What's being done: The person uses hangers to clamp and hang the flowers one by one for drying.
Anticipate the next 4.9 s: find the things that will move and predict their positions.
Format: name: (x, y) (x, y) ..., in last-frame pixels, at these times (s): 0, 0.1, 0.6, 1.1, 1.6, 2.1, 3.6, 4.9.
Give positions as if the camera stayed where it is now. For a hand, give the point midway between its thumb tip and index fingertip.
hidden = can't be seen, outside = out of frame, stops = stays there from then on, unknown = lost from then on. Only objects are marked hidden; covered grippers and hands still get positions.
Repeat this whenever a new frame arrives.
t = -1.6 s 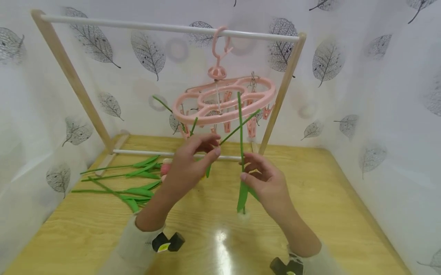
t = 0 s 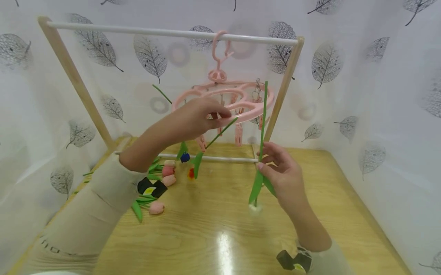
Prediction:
white tulip: (261, 159) (259, 159) (254, 162) (255, 162) (256, 161) (258, 160) (245, 144) (238, 143)
left hand: (227, 122) (222, 122) (200, 119) (193, 117) (190, 118) (222, 133) stops
right hand: (259, 155) (257, 156) (253, 158) (254, 157) (254, 157) (257, 156) (244, 141) (237, 142)

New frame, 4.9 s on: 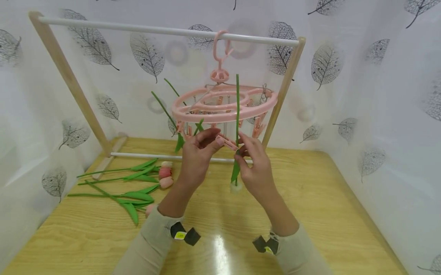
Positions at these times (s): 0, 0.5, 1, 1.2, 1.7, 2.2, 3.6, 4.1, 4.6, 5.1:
white tulip: (237, 145) (239, 145) (240, 145) (238, 143) (232, 143) (231, 144) (226, 148) stops
pink tulip: (118, 201) (118, 201) (118, 201) (118, 201) (118, 201) (118, 201) (118, 201) (118, 201) (111, 209) (113, 212)
left hand: (222, 136) (224, 138) (227, 135) (226, 134) (224, 133) (222, 133) (137, 185) (105, 199) (107, 200) (108, 205)
right hand: (236, 144) (237, 143) (238, 143) (237, 144) (237, 143) (237, 143) (268, 109) (260, 114) stops

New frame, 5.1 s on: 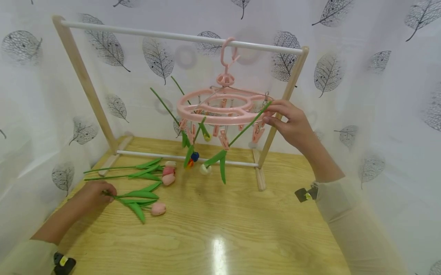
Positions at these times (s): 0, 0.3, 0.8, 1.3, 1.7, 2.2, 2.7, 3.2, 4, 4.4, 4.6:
pink tulip: (123, 200) (124, 196) (127, 195) (149, 195) (177, 198) (216, 190) (233, 184) (231, 183) (229, 179) (228, 181) (229, 184)
left hand: (113, 199) (112, 198) (116, 195) (139, 198) (167, 200) (207, 193) (226, 185) (220, 181) (215, 172) stops
right hand: (264, 118) (263, 118) (260, 119) (260, 117) (271, 115) (252, 167) (233, 181) (232, 183) (232, 182) (229, 184) (228, 186)

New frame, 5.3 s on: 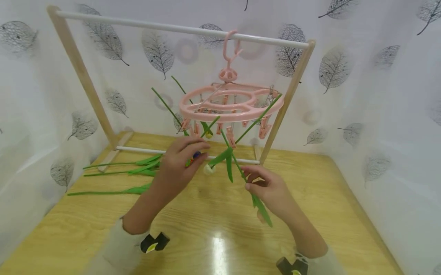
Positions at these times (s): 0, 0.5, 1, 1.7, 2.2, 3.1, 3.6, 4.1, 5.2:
pink tulip: (246, 181) (260, 175) (264, 172) (262, 172) (262, 170) (263, 168) (267, 166) (271, 164) (272, 163)
left hand: (209, 151) (211, 113) (227, 117) (200, 114) (185, 107) (180, 102) (174, 98) (227, 155) (245, 137)
right hand: (243, 178) (257, 171) (261, 169) (259, 169) (260, 167) (260, 166) (264, 164) (269, 161) (269, 160)

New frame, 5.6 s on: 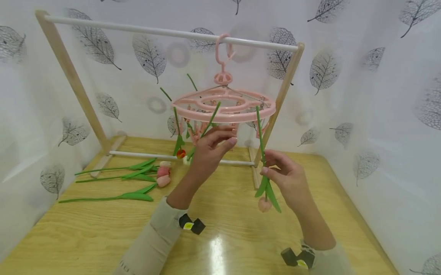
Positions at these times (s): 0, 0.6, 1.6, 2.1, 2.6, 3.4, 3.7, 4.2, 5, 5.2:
pink tulip: (264, 165) (261, 161) (245, 150) (244, 150) (245, 149) (245, 149) (244, 149) (246, 147) (238, 148) (236, 147)
left hand: (236, 140) (228, 140) (227, 139) (225, 139) (227, 141) (231, 142) stops
right hand: (262, 162) (259, 155) (244, 148) (242, 150) (243, 149) (243, 148) (242, 149) (244, 148) stops

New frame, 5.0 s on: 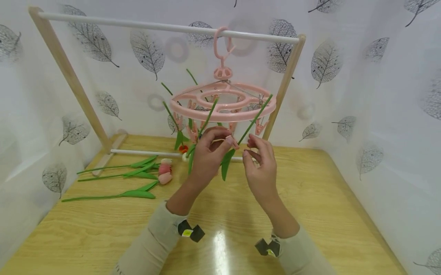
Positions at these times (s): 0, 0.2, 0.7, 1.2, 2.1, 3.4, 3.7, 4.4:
pink tulip: (122, 196) (122, 196) (122, 196) (122, 196) (122, 196) (155, 208) (184, 214) (228, 190)
left hand: (232, 138) (232, 138) (230, 141) (186, 171) (107, 197) (143, 212) (172, 217) (213, 194)
right hand: (246, 144) (246, 144) (263, 135) (272, 105) (264, 111) (267, 107) (296, 107) (228, 183)

